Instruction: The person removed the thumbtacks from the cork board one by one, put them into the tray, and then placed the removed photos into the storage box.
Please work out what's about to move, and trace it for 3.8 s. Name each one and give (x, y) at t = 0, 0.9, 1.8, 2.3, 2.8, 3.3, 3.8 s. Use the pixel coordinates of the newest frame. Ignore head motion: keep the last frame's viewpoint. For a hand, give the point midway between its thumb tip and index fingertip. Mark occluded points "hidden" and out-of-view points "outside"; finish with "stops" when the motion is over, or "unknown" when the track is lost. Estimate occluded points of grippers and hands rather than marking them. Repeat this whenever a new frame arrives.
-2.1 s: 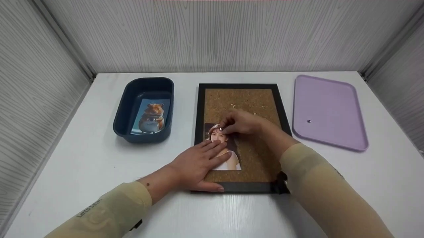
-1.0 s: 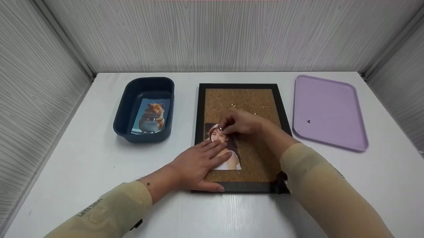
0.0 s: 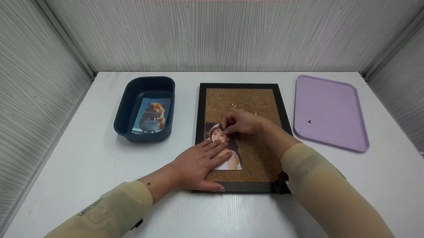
silver thumbtack: (223, 130) (221, 129) (222, 129) (223, 127) (226, 125) (237, 121) hidden
right hand: (221, 127) (219, 126) (222, 126) (222, 124) (223, 119) (234, 114) unknown

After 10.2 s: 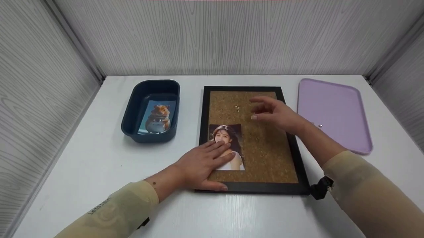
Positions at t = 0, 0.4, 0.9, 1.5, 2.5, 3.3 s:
right hand: (248, 105) (240, 110) (238, 115) (236, 120) (236, 125) (236, 121)

